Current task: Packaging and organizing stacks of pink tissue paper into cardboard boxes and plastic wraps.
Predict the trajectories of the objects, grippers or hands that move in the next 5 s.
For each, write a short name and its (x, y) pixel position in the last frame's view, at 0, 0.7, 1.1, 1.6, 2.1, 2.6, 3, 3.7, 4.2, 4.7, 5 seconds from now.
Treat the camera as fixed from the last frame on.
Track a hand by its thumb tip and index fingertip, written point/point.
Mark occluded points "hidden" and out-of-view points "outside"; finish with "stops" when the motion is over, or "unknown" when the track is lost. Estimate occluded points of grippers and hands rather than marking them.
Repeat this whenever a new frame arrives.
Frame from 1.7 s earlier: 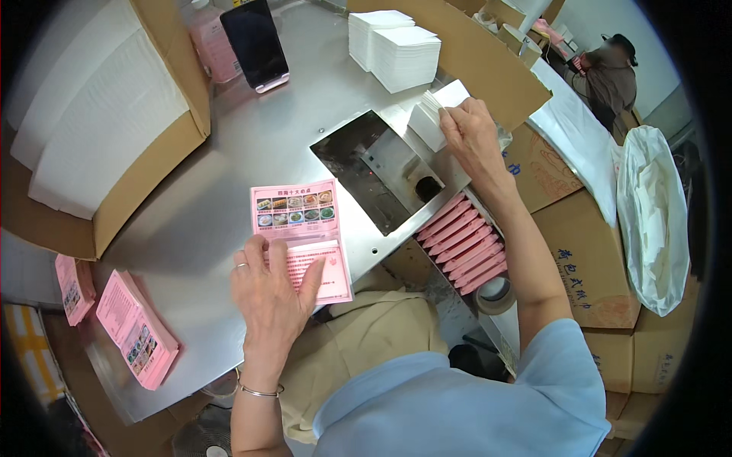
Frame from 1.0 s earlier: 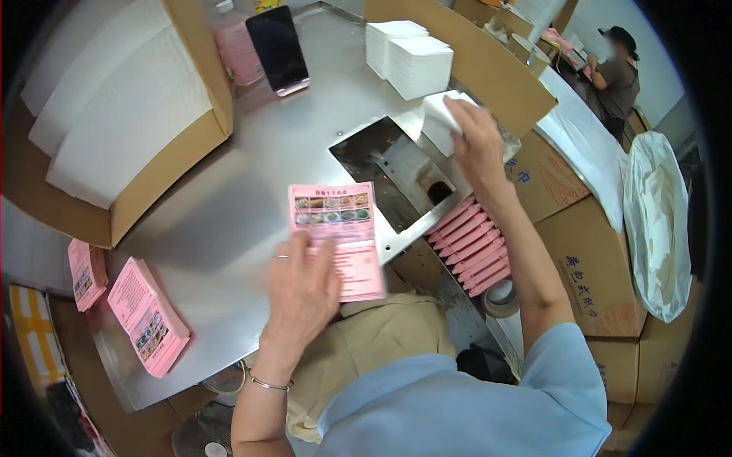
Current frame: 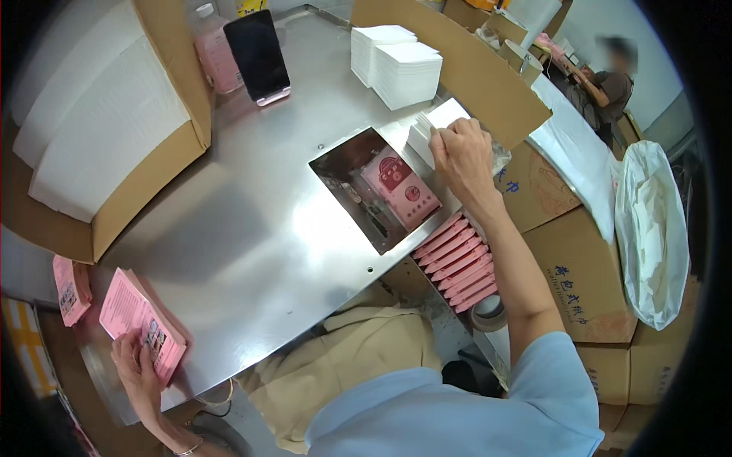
pink printed tissue sleeve: (137, 327) (297, 228) (298, 242) (313, 248) (368, 207) (402, 194) hidden hidden hidden hidden hidden
pink printed tissue sleeve: hidden (142, 333) (142, 333) (142, 333) (139, 333) (327, 251) (305, 224) (318, 242) (310, 238) (396, 187) (396, 187)
pink printed tissue sleeve: hidden hidden hidden hidden hidden (146, 337) (146, 337) (146, 337) (146, 337) (144, 336) (214, 271)
folded white tissues: hidden hidden (442, 123) (320, 295) hidden hidden hidden hidden hidden hidden hidden
left hand: (139, 345)/(135, 338) (328, 282)/(285, 233) (320, 267)/(291, 241) (320, 287)/(300, 243) (177, 344)/(169, 329) (310, 295)/(307, 260) (327, 273)/(291, 223) (332, 264)/(307, 240) (323, 280)/(304, 224) (144, 353)/(131, 341) (217, 302)/(214, 294)
right hand: (432, 136)/(440, 140) (307, 260)/(297, 246) (425, 145)/(434, 142) (353, 292)/(331, 275) (385, 198)/(388, 196) (426, 154)/(419, 131) (308, 266)/(297, 249) (431, 149)/(431, 143) (313, 248)/(303, 229) (415, 156)/(420, 141) (429, 150)/(430, 137)

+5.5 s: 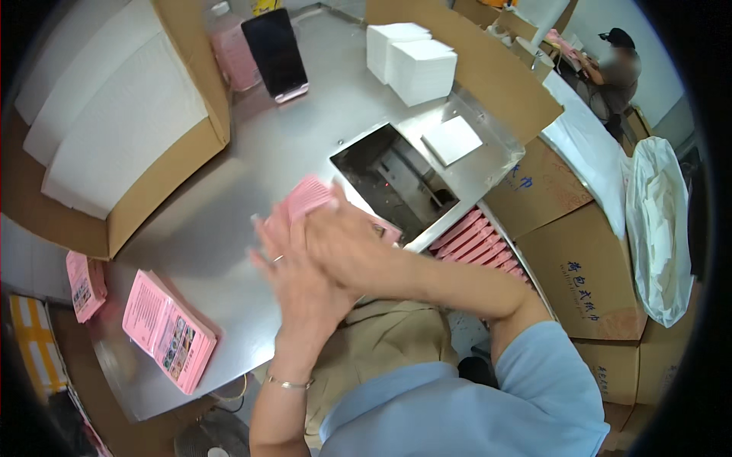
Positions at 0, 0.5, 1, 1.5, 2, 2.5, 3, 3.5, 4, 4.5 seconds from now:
pink printed tissue sleeve: (325, 223) (330, 238) (328, 243) (331, 236) (332, 234) (340, 237) (392, 195) (392, 195) hidden hidden
pink printed tissue sleeve: (165, 331) (165, 331) (165, 331) (165, 331) (165, 331) (165, 331) (162, 321) (344, 247) (326, 253) (337, 245)
short stack of white tissues: (452, 141) (465, 122) hidden hidden hidden hidden hidden hidden hidden hidden
tall stack of white tissues: (421, 72) (421, 72) (412, 66) (460, 122) (467, 130) stops
tall stack of white tissues: (391, 48) (391, 48) (382, 45) (418, 97) (435, 90) stops
folded white tissues: hidden hidden hidden hidden (463, 104) (340, 252) hidden hidden hidden hidden
folded white tissues: hidden hidden hidden hidden hidden hidden (468, 110) (446, 115) hidden hidden
left hand: (345, 269)/(311, 216) (343, 270)/(312, 241) (344, 269)/(320, 246) (344, 262)/(322, 243) (343, 257)/(321, 241) (347, 276)/(324, 221) (181, 341)/(171, 326) (338, 282)/(336, 259) (345, 277)/(320, 234) (346, 268)/(320, 244)
right hand: (330, 260)/(320, 250) (455, 123)/(460, 127) (405, 32)/(421, 47) (410, 65)/(421, 79) (455, 123)/(459, 123) (350, 272)/(336, 255) (430, 155)/(435, 146) (436, 155)/(431, 128) (364, 260)/(356, 248) (463, 130)/(463, 118)

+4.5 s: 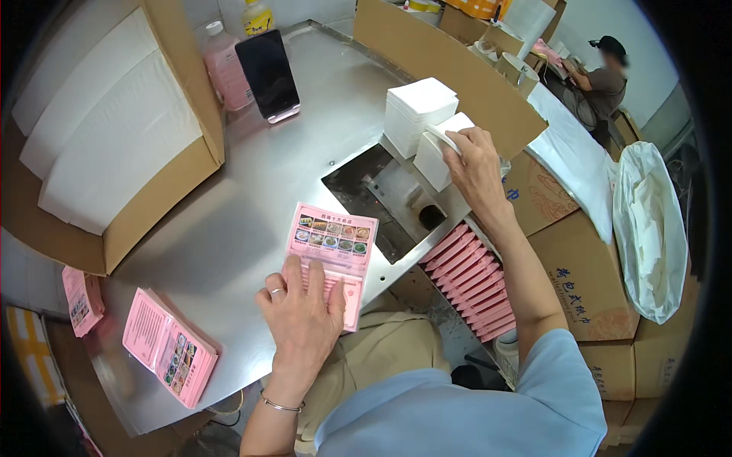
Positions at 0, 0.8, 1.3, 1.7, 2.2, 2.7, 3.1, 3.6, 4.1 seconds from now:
pink printed tissue sleeve: (327, 265) (325, 229) (403, 202) (403, 202) hidden hidden hidden hidden hidden
pink printed tissue sleeve: (168, 346) (168, 346) (166, 343) (340, 270) (320, 263) (357, 271) (363, 214) (408, 201) hidden
pink printed tissue sleeve: hidden hidden hidden (170, 349) (170, 349) (170, 349) (170, 349) (177, 324) (327, 249)
folded white tissues: hidden (451, 139) (451, 136) (346, 241) hidden hidden hidden hidden hidden
folded white tissues: hidden hidden hidden (453, 144) (447, 138) (384, 192) hidden hidden hidden
left hand: (336, 287)/(311, 265) (333, 294)/(323, 242) (161, 369)/(155, 355) (338, 304)/(330, 268) (337, 287)/(315, 253) (349, 301)/(328, 263) (311, 310)/(302, 264) (180, 343)/(170, 326) (347, 296)/(310, 247)
right hand: (445, 150)/(445, 138) (334, 236)/(328, 229) (437, 156)/(445, 156) (376, 262)/(354, 242) (428, 177)/(433, 162) (405, 229)/(396, 202) (360, 209)/(357, 201) (440, 159)/(443, 152) (330, 277)/(320, 257)

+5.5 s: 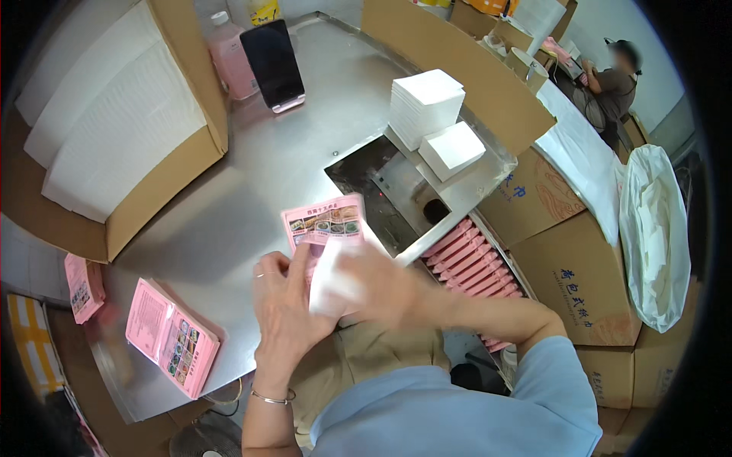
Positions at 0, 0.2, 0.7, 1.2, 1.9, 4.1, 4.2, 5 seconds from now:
pink printed tissue sleeve: (332, 251) (326, 224) (413, 191) (413, 191) hidden hidden hidden hidden
pink printed tissue sleeve: (170, 337) (170, 337) (171, 336) (336, 248) (326, 256) hidden hidden hidden
pink printed tissue sleeve: hidden hidden hidden (173, 338) (173, 338) (326, 232) (326, 234) (332, 252)
folded white tissues: hidden (456, 141) (459, 136) (332, 288) hidden hidden hidden hidden
left hand: (333, 295)/(317, 251) (342, 286)/(326, 230) (167, 356)/(157, 346) (344, 298)/(326, 252) (350, 277)/(319, 246) (347, 278)/(314, 230) (343, 279)/(309, 232) (354, 268)/(322, 248)
right hand: (366, 287)/(348, 273) (331, 232)/(321, 218) (438, 159)/(448, 150) (370, 290)/(350, 273) (442, 159)/(445, 158) (328, 255)/(323, 241) (331, 261)/(326, 246) (423, 84)/(429, 81)

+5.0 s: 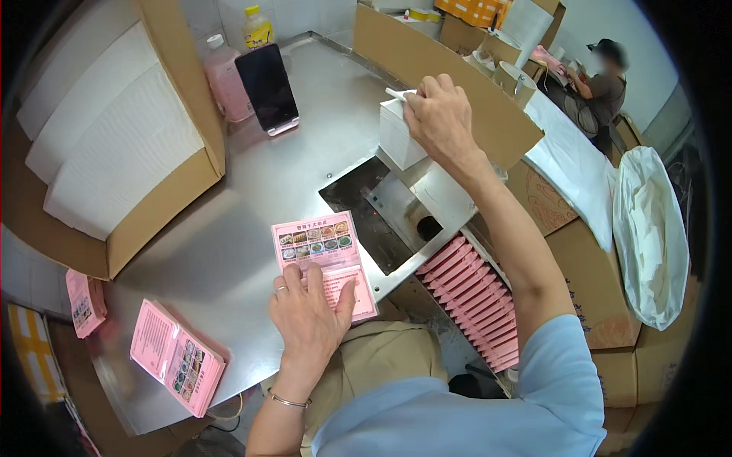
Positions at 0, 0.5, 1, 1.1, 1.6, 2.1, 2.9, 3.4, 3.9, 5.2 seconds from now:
pink printed tissue sleeve: (324, 268) (324, 266) (318, 243) (338, 230) (402, 207) (402, 207) hidden hidden hidden hidden
pink printed tissue sleeve: (175, 356) (175, 356) (175, 356) (175, 356) (176, 326) (224, 295) (310, 267) (321, 276) (327, 232) (417, 229)
pink printed tissue sleeve: hidden hidden hidden hidden hidden (184, 332) (184, 332) (184, 332) (184, 332) (311, 267)
tall stack of white tissues: (406, 131) (406, 131) (406, 131) (406, 131) (410, 143) (424, 157) stops
left hand: (346, 284)/(314, 265) (345, 282)/(319, 266) (336, 292)/(324, 245) (323, 294)/(311, 253) (175, 340)/(166, 336) (237, 322)/(231, 310) (333, 297)/(297, 254) (338, 294)/(313, 266) (334, 294)/(324, 242) (338, 296)/(312, 253)
right hand: (410, 102)/(415, 99) (413, 116)/(414, 111) (325, 254)/(313, 234) (337, 230)/(329, 214) (403, 142)/(409, 109) (421, 152)/(424, 144) (332, 275)/(327, 264) (434, 153)/(434, 149) (333, 239)/(327, 227) (344, 278)/(338, 265)

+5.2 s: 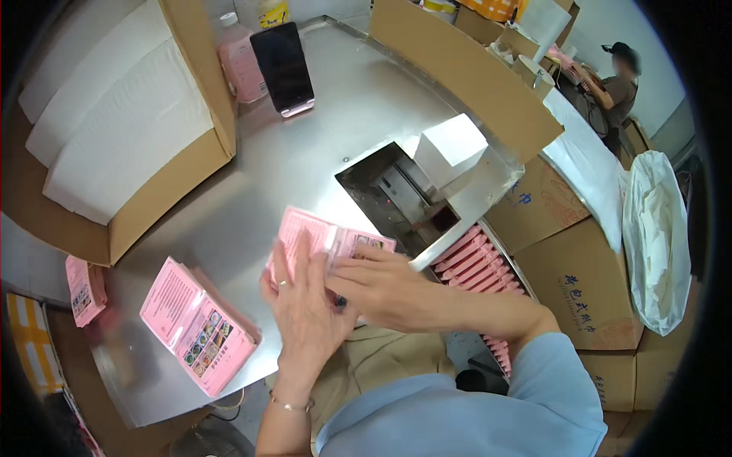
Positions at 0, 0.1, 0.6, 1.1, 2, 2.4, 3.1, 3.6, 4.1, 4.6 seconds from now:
pink printed tissue sleeve: (328, 257) (334, 253) (354, 262) (377, 206) (437, 219) hidden hidden hidden hidden hidden
pink printed tissue sleeve: (196, 326) (196, 326) (196, 326) (196, 326) (342, 260) (346, 262) (330, 263) (338, 268) (339, 250) (408, 198)
folded white tissues: hidden (456, 137) (437, 156) hidden hidden hidden hidden hidden hidden hidden
folded white tissues: hidden hidden hidden (457, 144) (442, 135) (406, 155) hidden hidden hidden hidden
left hand: (354, 288)/(329, 242) (351, 294)/(332, 253) (365, 298)/(341, 265) (332, 315)/(320, 262) (343, 288)/(335, 269) (347, 296)/(339, 269) (351, 290)/(327, 253) (353, 289)/(320, 260) (349, 292)/(342, 239) (190, 356)/(177, 340)
right hand: (360, 269)/(355, 255) (404, 217)/(407, 195) (444, 180)/(432, 154) (376, 208)/(370, 199) (439, 146)/(441, 136) (422, 198)/(411, 174) (430, 156)/(447, 135) (447, 148)/(449, 147) (346, 255)/(338, 241) (436, 163)/(443, 158)

